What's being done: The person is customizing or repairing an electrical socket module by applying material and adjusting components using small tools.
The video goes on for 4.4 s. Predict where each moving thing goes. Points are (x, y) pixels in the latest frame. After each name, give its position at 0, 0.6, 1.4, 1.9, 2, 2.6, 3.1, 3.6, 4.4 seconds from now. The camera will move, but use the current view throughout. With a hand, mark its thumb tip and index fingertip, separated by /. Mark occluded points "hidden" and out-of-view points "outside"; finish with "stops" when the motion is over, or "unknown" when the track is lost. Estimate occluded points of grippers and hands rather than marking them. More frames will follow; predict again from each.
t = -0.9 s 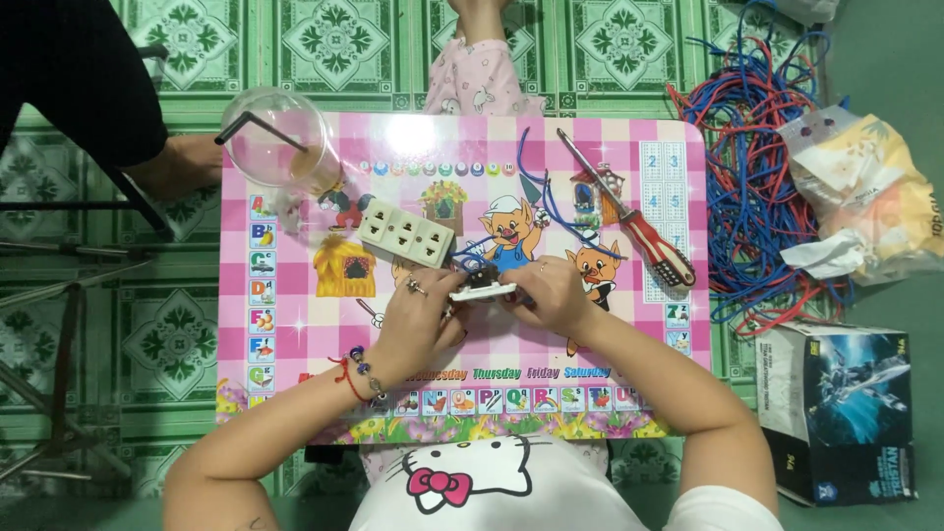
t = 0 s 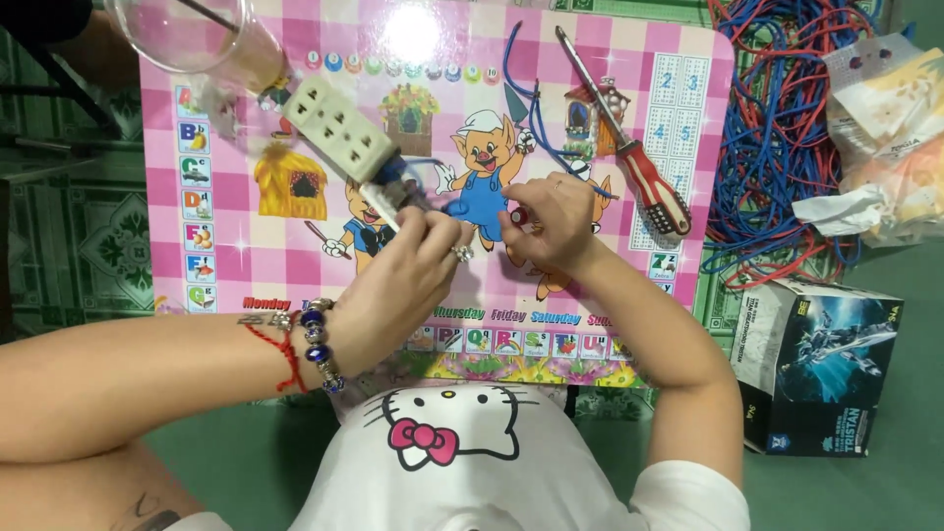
white socket module with black and blue back: (392, 196) (394, 202) (447, 239) (461, 247) (462, 247) (462, 252) (453, 252) (436, 193) (443, 194)
cream three-outlet socket block: (338, 128) (362, 104) (358, 108) (382, 131) (377, 134) (377, 134) (377, 134) (372, 117) (372, 128)
small clear tester screwdriver with red cap: (521, 217) (514, 216) (588, 191) (515, 257) (515, 248) (479, 241) (467, 157) (506, 156) (514, 155)
left hand: (405, 273)/(420, 247) (405, 251)/(421, 239) (419, 264)/(421, 263) (435, 254)/(426, 237) (430, 246)/(424, 234) (434, 260)/(428, 244) (422, 260)/(421, 248) (398, 211)/(398, 208) (404, 212)/(405, 210)
right hand: (496, 213)/(501, 192) (491, 211)/(497, 196) (584, 225)/(594, 182) (537, 325)/(535, 273) (533, 296)/(539, 254) (475, 273)/(489, 245) (455, 156)/(459, 151) (496, 176)/(502, 167) (524, 185)/(516, 174)

